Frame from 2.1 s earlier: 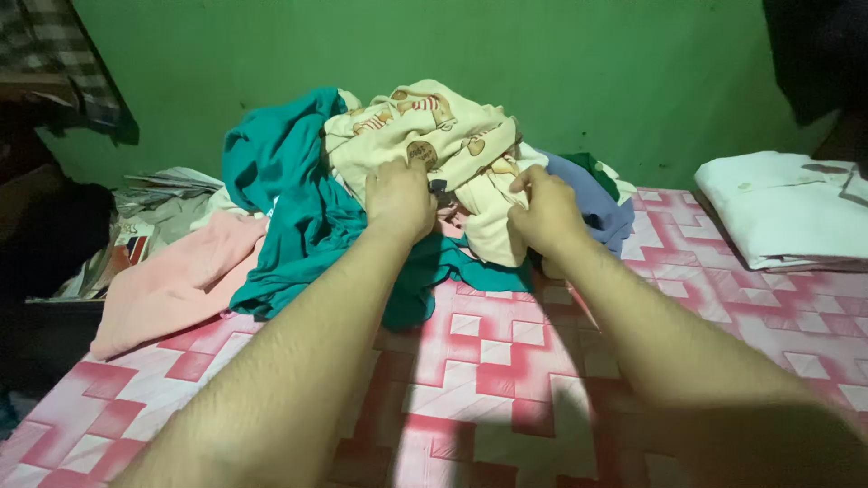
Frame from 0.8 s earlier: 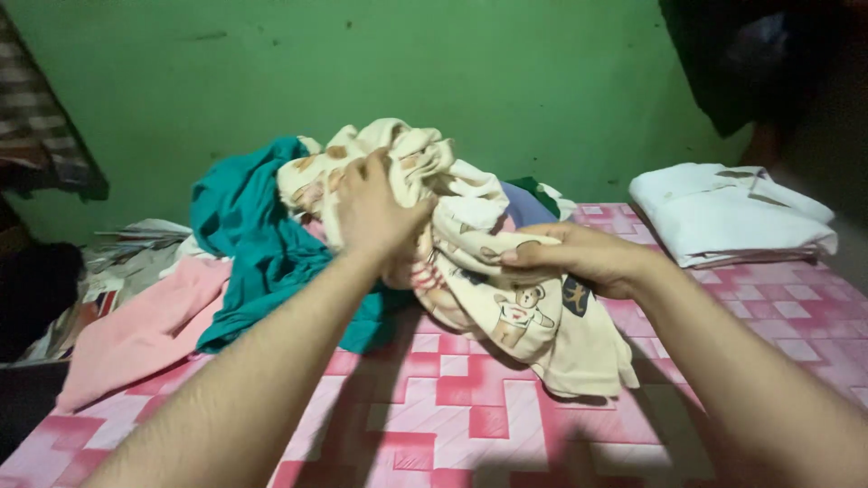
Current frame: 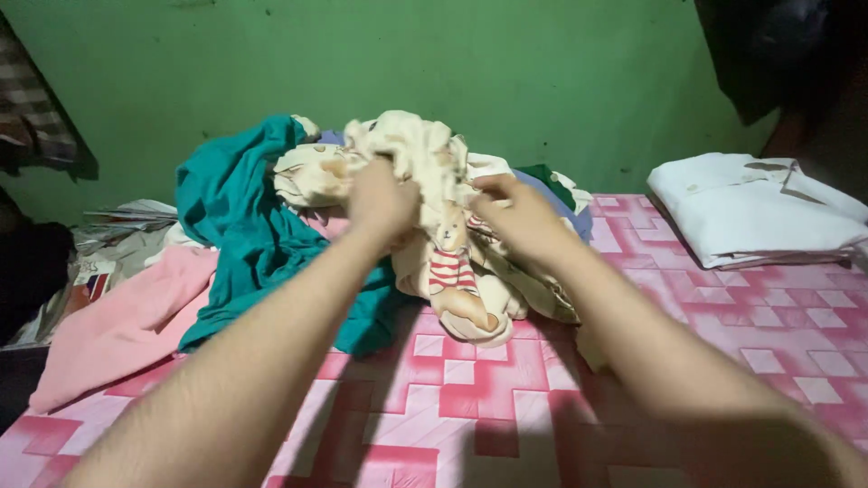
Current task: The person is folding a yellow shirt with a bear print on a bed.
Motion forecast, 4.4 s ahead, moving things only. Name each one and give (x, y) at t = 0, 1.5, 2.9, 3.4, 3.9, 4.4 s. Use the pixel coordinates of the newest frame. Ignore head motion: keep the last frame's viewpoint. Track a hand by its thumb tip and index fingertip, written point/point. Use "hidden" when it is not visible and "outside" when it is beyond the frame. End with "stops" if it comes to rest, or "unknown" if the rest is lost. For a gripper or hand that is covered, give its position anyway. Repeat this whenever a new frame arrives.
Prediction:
yellow shirt with bear-print sleeves: (461, 258) (615, 208) (533, 232) (554, 238) (545, 257) (548, 343)
yellow bear-print pants: (346, 165) (388, 209) stops
left hand: (414, 181)/(393, 179) (582, 142)/(570, 155) (344, 89)/(306, 28) (341, 146)/(348, 107) (302, 194)/(306, 156) (319, 325)/(316, 281)
right hand: (471, 204)/(479, 181) (753, 25)/(615, 79) (748, 154)/(751, 131) (754, 198)/(784, 137) (866, 194)/outside (852, 350)/(853, 330)

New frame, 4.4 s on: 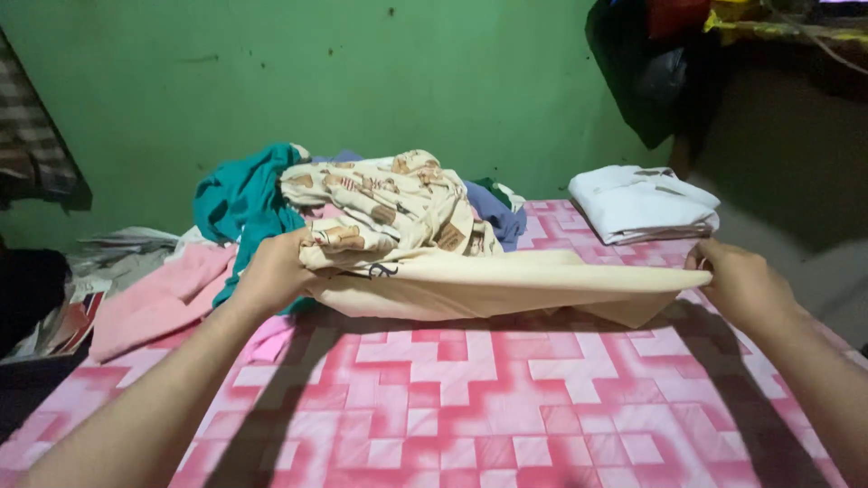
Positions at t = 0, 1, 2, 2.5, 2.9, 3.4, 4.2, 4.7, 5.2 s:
yellow shirt with bear-print sleeves: (495, 285) (514, 369) (503, 374) (514, 392) (507, 385) (501, 395) (499, 385) (498, 391) (498, 400)
left hand: (332, 275)/(329, 247) (305, 437)/(315, 397) (241, 400)/(283, 365) (391, 398)/(400, 380) (385, 404)/(367, 359) (390, 391)/(369, 360) (399, 340)/(389, 306) (395, 342)/(388, 310) (396, 342)/(390, 313)
right hand: (696, 279)/(695, 266) (750, 418)/(745, 395) (754, 465)/(755, 437) (767, 442)/(760, 435) (765, 445)/(782, 460) (705, 359)/(702, 353) (637, 334)/(646, 314) (613, 287)/(606, 301) (620, 291)/(600, 284)

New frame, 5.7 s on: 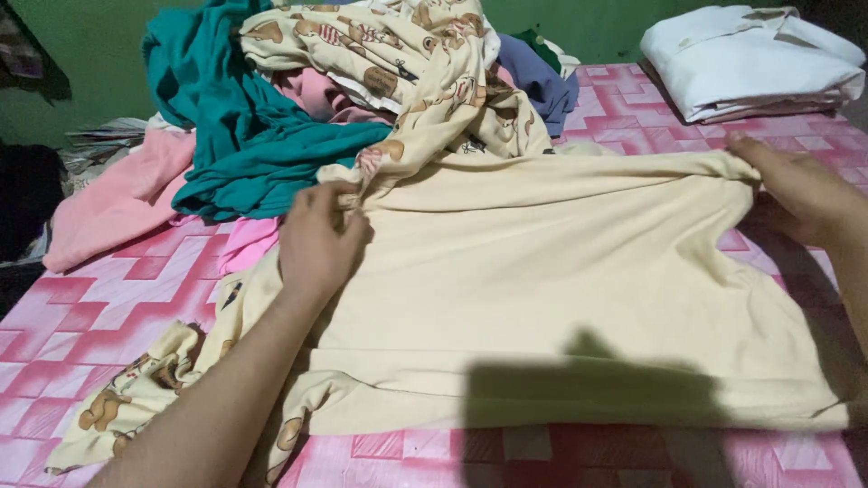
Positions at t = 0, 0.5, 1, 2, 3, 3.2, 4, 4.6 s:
yellow shirt with bear-print sleeves: (515, 291) (516, 289) (494, 269) (494, 283) (523, 271) (521, 277) (475, 306) (475, 306)
left hand: (363, 218)/(351, 190) (319, 125)/(316, 129) (260, 99)/(251, 112) (469, 287)/(473, 246) (394, 295)/(397, 276) (372, 303)/(360, 255) (353, 261)/(344, 227) (349, 283)/(328, 243)
right hand: (736, 139)/(719, 162) (703, 153)/(694, 162) (748, 134)/(764, 111) (697, 224)/(724, 204) (795, 286)/(803, 259) (792, 312)/(828, 269) (611, 237)/(612, 204) (598, 270)/(613, 225)

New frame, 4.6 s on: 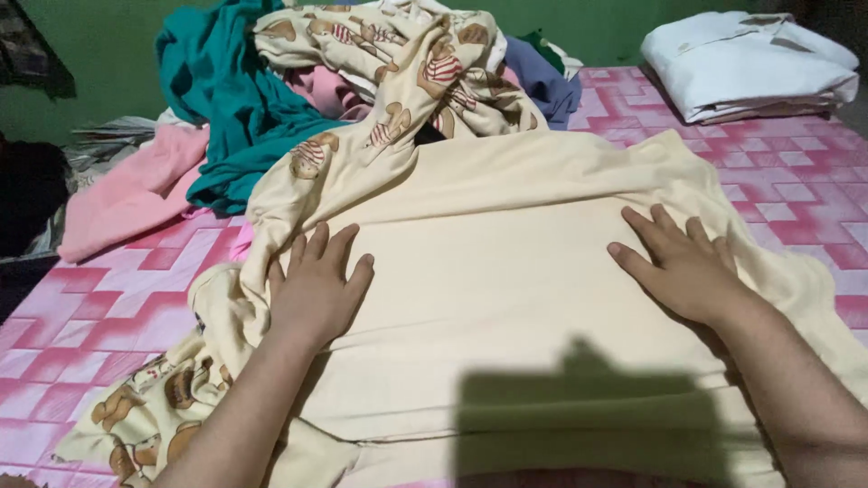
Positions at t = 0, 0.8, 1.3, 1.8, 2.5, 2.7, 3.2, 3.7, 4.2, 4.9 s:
yellow shirt with bear-print sleeves: (488, 305) (488, 305) (488, 305) (488, 305) (488, 303) (495, 293) (499, 294) (505, 296) (506, 306) (495, 286)
left hand: (369, 262)/(349, 226) (465, 188)/(454, 153) (480, 183)/(454, 147) (482, 185)/(457, 153) (476, 186)/(454, 156) (476, 185)/(456, 157) (472, 185)/(455, 157) stops
right hand: (610, 254)/(625, 211) (553, 113)/(559, 117) (521, 131)/(529, 139) (578, 25)/(585, 25) (686, 140)/(702, 161) (696, 128)/(702, 139) (692, 143)/(721, 136) (724, 143)/(711, 136) (731, 207)/(725, 179) (674, 130)/(695, 120)

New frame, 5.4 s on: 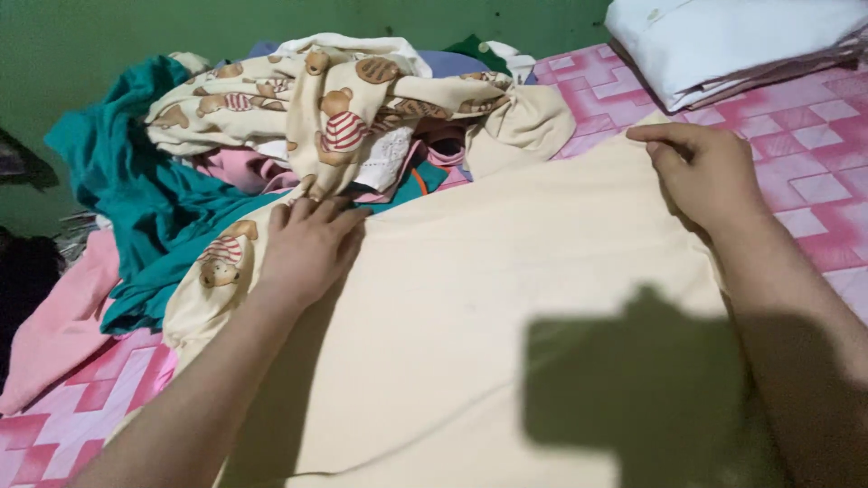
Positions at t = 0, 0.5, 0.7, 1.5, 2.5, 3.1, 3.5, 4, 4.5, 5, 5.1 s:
yellow shirt with bear-print sleeves: (488, 346) (487, 348) (480, 353) (480, 353) (446, 354) (442, 349) (487, 339) (491, 362) (507, 394) stops
left hand: (359, 234)/(360, 212) (362, 237)/(351, 200) (363, 238)/(356, 203) (437, 273)/(426, 224) (249, 205)/(236, 207) (247, 201)/(239, 172) (334, 243)/(335, 204) (303, 259)/(295, 240) (277, 336)/(285, 324) (268, 382)/(272, 359) (265, 385)/(273, 367)
right hand: (651, 150)/(635, 134) (671, 157)/(652, 133) (666, 152)/(668, 116) (546, 212)/(549, 171) (595, 182)/(609, 145) (616, 164)/(614, 131) (648, 164)/(642, 131) (684, 137)/(676, 111) (724, 246)/(709, 210) (757, 303)/(748, 264) (760, 308)/(748, 272)

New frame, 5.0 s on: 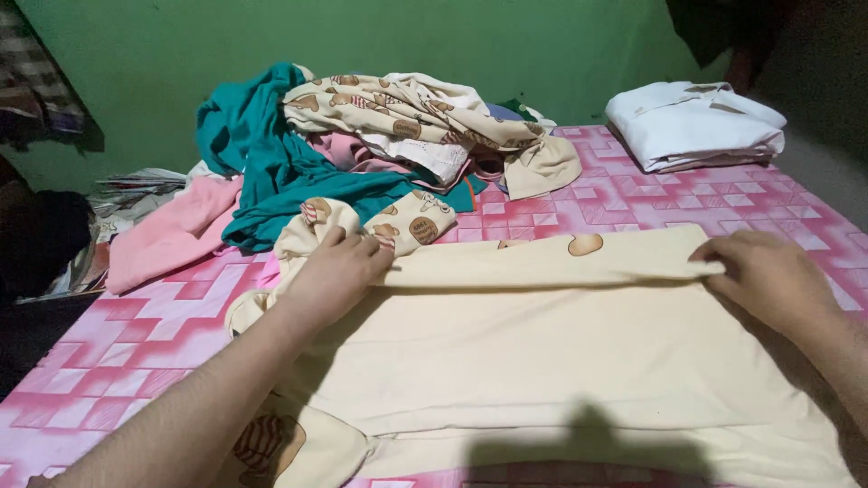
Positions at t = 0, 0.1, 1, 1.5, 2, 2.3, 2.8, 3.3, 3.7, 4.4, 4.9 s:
yellow shirt with bear-print sleeves: (522, 352) (521, 353) (535, 297) stops
left hand: (373, 279)/(380, 263) (371, 280)/(379, 269) (415, 265)/(407, 265) (475, 274)/(458, 236) (529, 238)/(509, 205) (524, 222)/(507, 191) (506, 220)/(505, 208) (511, 225)/(507, 198) (509, 229)/(506, 199) (516, 233)/(505, 203) (468, 209)/(470, 201)
right hand: (709, 280)/(705, 256) (710, 283)/(705, 260) (682, 266)/(688, 253) (554, 268)/(554, 234) (604, 234)/(603, 207) (597, 218)/(597, 192) (596, 219)/(595, 193) (515, 221)/(516, 195) (580, 216)/(581, 194) (670, 219)/(693, 193) (678, 217)/(693, 192)

